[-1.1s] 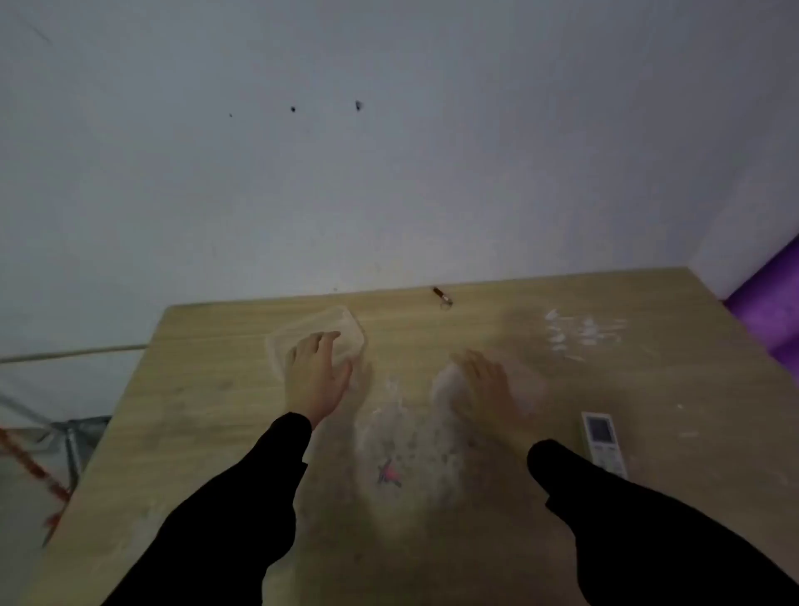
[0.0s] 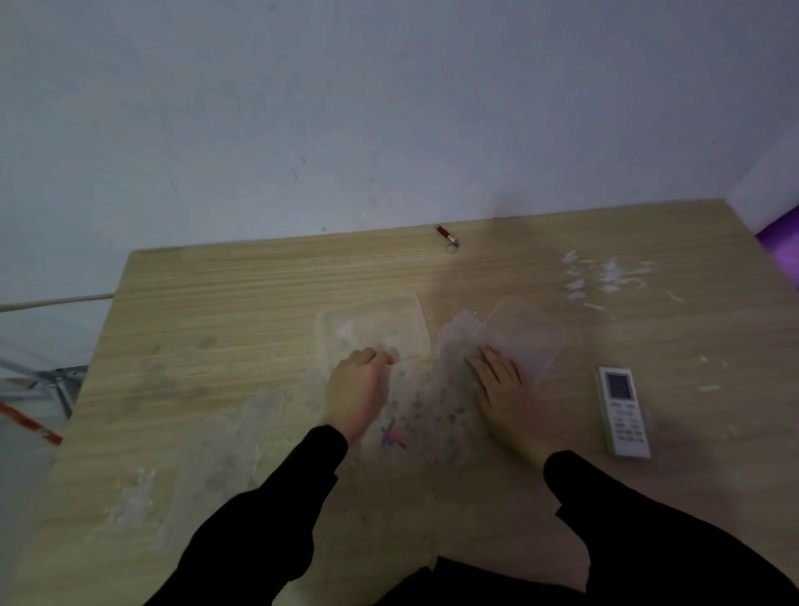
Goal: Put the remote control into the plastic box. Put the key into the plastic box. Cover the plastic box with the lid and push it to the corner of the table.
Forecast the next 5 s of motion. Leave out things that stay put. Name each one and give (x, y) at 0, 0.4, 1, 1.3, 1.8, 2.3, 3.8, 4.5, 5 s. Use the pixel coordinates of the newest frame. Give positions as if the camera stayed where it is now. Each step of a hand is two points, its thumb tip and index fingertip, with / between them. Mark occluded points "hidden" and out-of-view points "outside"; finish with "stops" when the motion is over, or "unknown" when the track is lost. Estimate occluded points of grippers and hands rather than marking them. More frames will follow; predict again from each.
clear plastic box: (373, 335) (413, 371) (418, 374) stops
white remote control: (623, 411) (623, 411) (623, 410) (538, 352) (406, 391) stops
red key with ring: (447, 237) (447, 237) (447, 237) (447, 237) (447, 237) (451, 233) (402, 368) stops
clear plastic lid: (519, 341) (519, 341) (519, 341) (519, 341) (519, 341) (519, 341) (519, 341) (468, 317) (412, 370)
left hand: (379, 379)/(388, 362) (419, 408)/(424, 393) (395, 388)/(375, 349) (396, 387)/(379, 352) (386, 376)/(370, 344) (370, 356)/(369, 331) (392, 361)/(399, 360) (376, 361)/(370, 342) (350, 390)/(350, 369)
right hand: (478, 383)/(471, 355) (491, 387)/(489, 360) (602, 426)/(613, 388) (529, 380)/(530, 338) (413, 397)/(382, 375) (451, 271)/(449, 243) (453, 357)/(441, 348) (537, 318)/(530, 315) (468, 379)/(460, 336)

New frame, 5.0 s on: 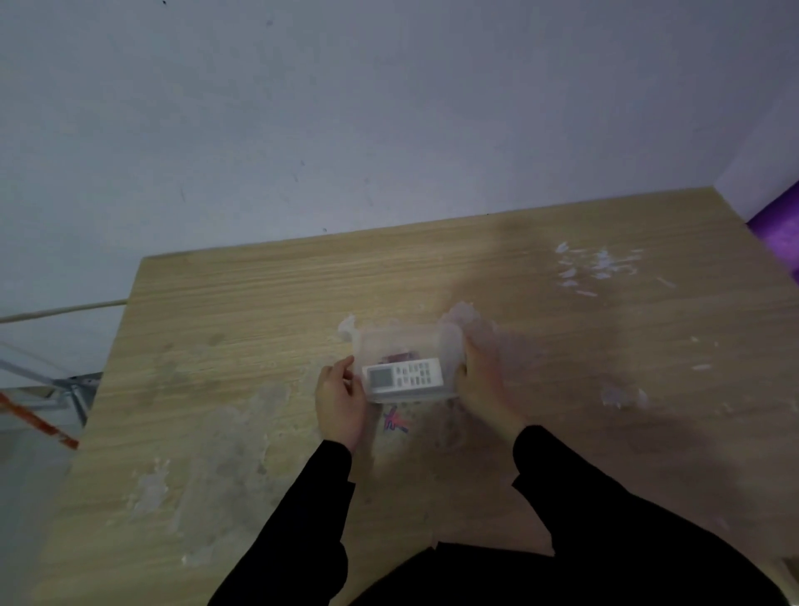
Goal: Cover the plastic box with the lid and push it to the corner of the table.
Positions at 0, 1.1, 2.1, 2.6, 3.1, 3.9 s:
clear plastic box: (409, 369) (409, 369) (409, 369) (445, 359) (563, 311) (716, 198)
white remote control: (403, 376) (403, 376) (403, 376) (443, 367) (552, 322) (705, 209)
red key with ring: (399, 357) (399, 357) (424, 352) (436, 349) (539, 308) (685, 202)
clear plastic lid: (409, 357) (407, 358) (404, 357) (444, 351) (561, 305) (711, 194)
left hand: (351, 378)/(351, 358) (398, 371)/(384, 338) (403, 359)/(391, 320) (433, 391)/(423, 367) (526, 351)/(526, 334) (675, 253)/(691, 217)
right hand: (463, 364)/(455, 324) (422, 370)/(437, 327) (412, 357)/(421, 327) (460, 350)/(467, 315) (575, 361)/(567, 338) (703, 242)/(721, 215)

